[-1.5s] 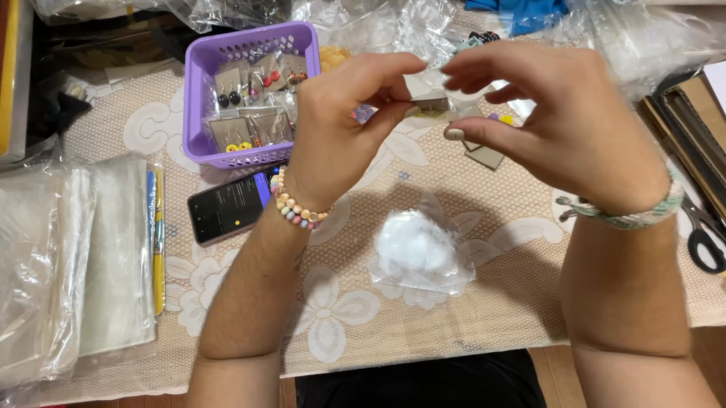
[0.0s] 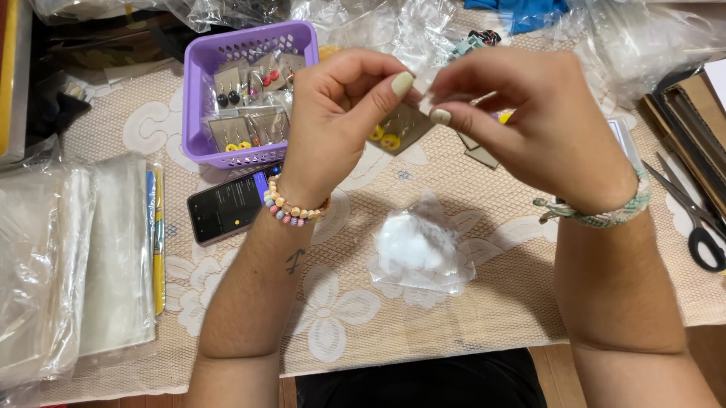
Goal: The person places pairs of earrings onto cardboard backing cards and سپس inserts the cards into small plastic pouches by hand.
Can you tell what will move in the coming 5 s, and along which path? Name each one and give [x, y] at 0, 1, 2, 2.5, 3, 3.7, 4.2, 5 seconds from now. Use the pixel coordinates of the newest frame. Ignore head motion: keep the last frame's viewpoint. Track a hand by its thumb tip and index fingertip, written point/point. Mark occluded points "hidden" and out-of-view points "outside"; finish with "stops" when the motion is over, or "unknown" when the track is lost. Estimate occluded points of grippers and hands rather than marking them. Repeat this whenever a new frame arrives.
bagged card with yellow earrings: [400, 125] [421, 96] [248, 37] [220, 86] [228, 94] stops
small clear plastic pouch: hidden hidden hidden hidden hidden [423, 242] [427, 237] [419, 216]
left hand: [406, 82]/[408, 75] [381, 58]/[367, 52] [222, 16]/[229, 19] [211, 70]/[208, 75] [213, 65]/[208, 51] [410, 235]/[408, 224] [420, 244]/[421, 224] [404, 196]/[400, 210]
right hand: [432, 111]/[435, 99] [438, 84]/[447, 58] [432, 90]/[440, 86] [431, 102]/[437, 96] [437, 106]/[443, 99] [427, 247]/[434, 223] [435, 228]/[433, 219] [437, 189]/[427, 186]

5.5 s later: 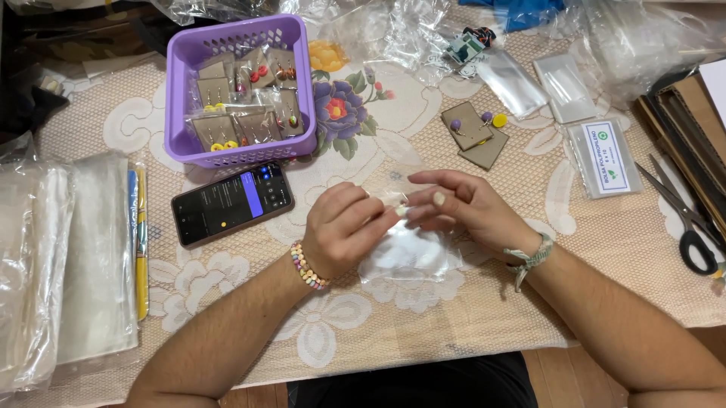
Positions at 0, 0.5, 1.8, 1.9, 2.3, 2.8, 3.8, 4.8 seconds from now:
card with purple bead earrings: [465, 125] [465, 125] [465, 125] [465, 125] [465, 125] [452, 128] [463, 136] [456, 177]
card with yellow button earrings: [484, 146] [484, 146] [484, 146] [484, 146] [484, 146] [480, 149] [471, 156] [477, 154]
left hand: [396, 211]/[398, 214] [420, 264]/[431, 226] [390, 194]/[390, 179] stops
right hand: [431, 195]/[408, 181] [429, 188]/[418, 185] [472, 143]/[468, 137] [473, 146]/[469, 140] [476, 130]/[476, 134] [463, 147]/[459, 132] [494, 129]/[487, 125] [473, 148]/[465, 144]

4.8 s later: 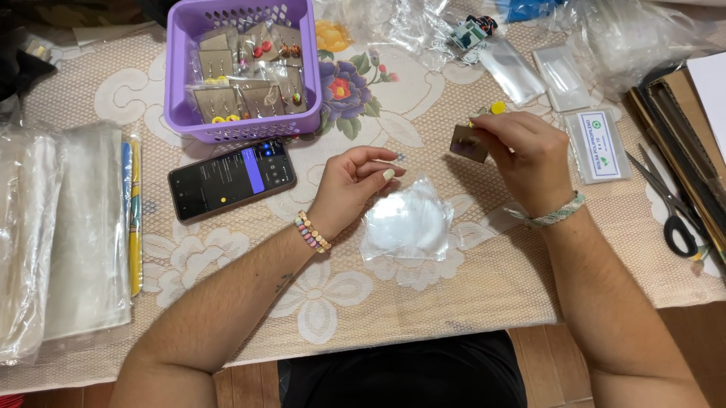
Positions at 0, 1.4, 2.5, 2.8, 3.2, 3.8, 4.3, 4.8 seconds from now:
card with purple bead earrings: [470, 143] [436, 176] [416, 164] [420, 162] [415, 168] [418, 177] [423, 181] [422, 170]
small clear plastic pouch: [407, 201] [412, 212] [418, 212] [418, 211] [413, 209] [416, 216] [419, 218] [412, 211]
left hand: [392, 175]/[396, 157] [409, 189]/[395, 166] [410, 186]/[412, 181] [409, 186]/[410, 176] [398, 177]/[402, 166] [401, 176]/[402, 170] [412, 190]/[416, 186] [393, 215]/[392, 182]
right hand: [478, 126]/[471, 121] [461, 171]/[471, 161] [430, 158]/[428, 159] [435, 155]/[434, 160] [428, 165]/[431, 165] [429, 171]/[431, 169] [431, 177]/[431, 176] [438, 171]/[441, 167]

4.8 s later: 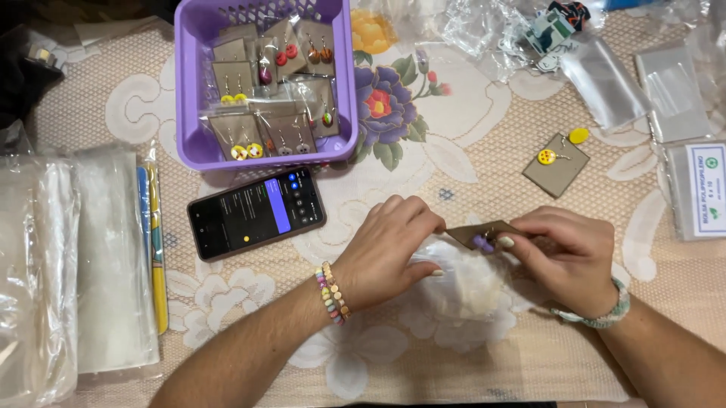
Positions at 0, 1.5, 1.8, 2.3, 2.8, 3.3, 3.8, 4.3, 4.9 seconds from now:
card with purple bead earrings: [481, 235] [459, 270] [466, 269] [464, 278] [464, 285] [520, 270] [508, 264] [501, 264] [506, 267]
small clear plastic pouch: [463, 278] [462, 254] [465, 258] [462, 260] [465, 268] [487, 287] stops
left hand: [438, 273]/[439, 234] [459, 224]/[455, 206] [450, 221]/[458, 206] [442, 229]/[456, 210] [453, 242]/[455, 232] [466, 258]/[464, 253] [463, 261]/[463, 258] stops
right hand: [501, 238]/[506, 231] [468, 262]/[466, 258] [476, 261]/[474, 256] [476, 269]/[473, 265] [475, 277]/[470, 275] [572, 285]/[561, 270] [551, 274]/[540, 263] [536, 266]/[529, 262] [543, 272]/[535, 266]

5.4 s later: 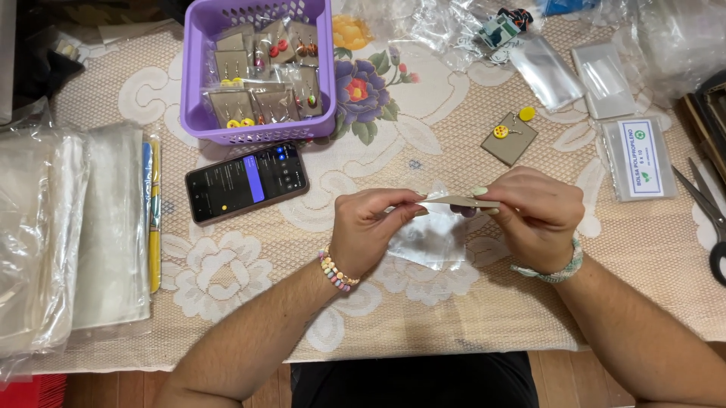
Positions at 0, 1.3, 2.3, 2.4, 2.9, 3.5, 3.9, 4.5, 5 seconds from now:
card with purple bead earrings: [458, 204] [475, 200] [472, 237] [469, 235] [464, 214] [443, 209] [446, 207] [443, 204] [436, 209]
small clear plastic pouch: [440, 227] [439, 221] [429, 224] [429, 224] [443, 231] [441, 236] [441, 241] [438, 246] [435, 248]
left hand: [421, 205]/[420, 200] [419, 204]/[417, 198] [423, 221]/[419, 211] [422, 222]/[419, 212] [430, 226]/[427, 208] [432, 221]/[435, 203] [437, 218]/[438, 203] [430, 221]/[431, 217] [429, 216]/[429, 211]
right hand: [486, 201]/[478, 200] [500, 200]/[494, 192] [493, 229]/[489, 222] [494, 227]/[488, 221] [493, 210]/[486, 208] [463, 199]/[460, 199] [451, 200]/[445, 195] [444, 193]/[439, 191] [438, 205]/[432, 202]

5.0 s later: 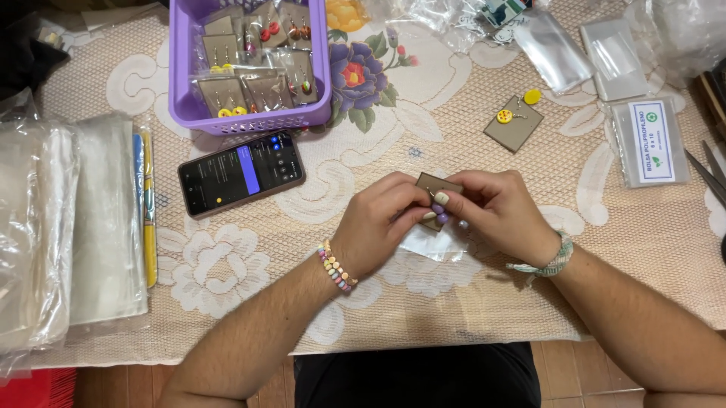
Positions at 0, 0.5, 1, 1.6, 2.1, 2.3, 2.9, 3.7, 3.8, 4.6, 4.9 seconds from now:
smartphone: [242, 173] [247, 170] [255, 191] [250, 202] [258, 194] stops
left hand: [430, 207]/[430, 202] [252, 202]/[192, 139] [281, 222]/[225, 172] [262, 265]/[203, 191] [323, 262]/[234, 202] [406, 280]/[370, 202] [348, 256]/[300, 208] [433, 201]/[437, 171] [424, 195]/[435, 177] [415, 190]/[425, 186] [414, 187]/[421, 182]
right hand: [439, 196]/[433, 193] [437, 193]/[431, 192] [435, 190]/[429, 189] [434, 187]/[428, 186] [439, 186]/[434, 186] [443, 196]/[440, 194] [449, 201]/[445, 195] [447, 199]/[443, 188] [454, 192]/[451, 184] [455, 204]/[454, 188] [448, 231]/[446, 183]

